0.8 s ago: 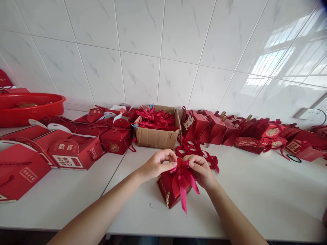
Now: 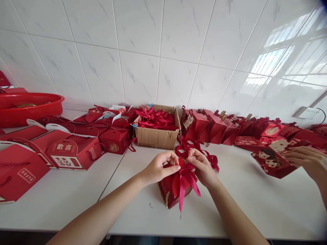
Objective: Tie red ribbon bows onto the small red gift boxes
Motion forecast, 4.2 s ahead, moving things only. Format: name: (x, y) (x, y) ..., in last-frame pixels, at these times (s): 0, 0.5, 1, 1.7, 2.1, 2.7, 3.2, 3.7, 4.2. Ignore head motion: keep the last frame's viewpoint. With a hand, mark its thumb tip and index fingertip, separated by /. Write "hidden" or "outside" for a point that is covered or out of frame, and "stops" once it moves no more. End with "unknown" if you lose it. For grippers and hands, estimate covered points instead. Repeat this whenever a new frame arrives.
small red hexagonal gift box: (174, 189) (174, 189) (175, 189) (176, 190) (178, 197) (179, 198) (176, 191) stops
red satin ribbon bow: (183, 176) (184, 176) (184, 177) (187, 178) (191, 184) (190, 184) (186, 176) (184, 176) (183, 178)
left hand: (182, 167)/(176, 166) (183, 167)/(178, 167) (184, 170)/(180, 174) (187, 172)/(182, 176) (190, 183)/(184, 185) (190, 184)/(184, 187) (184, 166)/(184, 166) (178, 157)/(182, 164) (180, 159)/(181, 162)
right hand: (188, 158)/(191, 158) (188, 157)/(191, 158) (189, 157)/(192, 159) (189, 159)/(193, 159) (190, 158)/(197, 161) (188, 157)/(196, 159) (193, 154)/(195, 157) (192, 154)/(193, 157) (182, 174)/(181, 173)

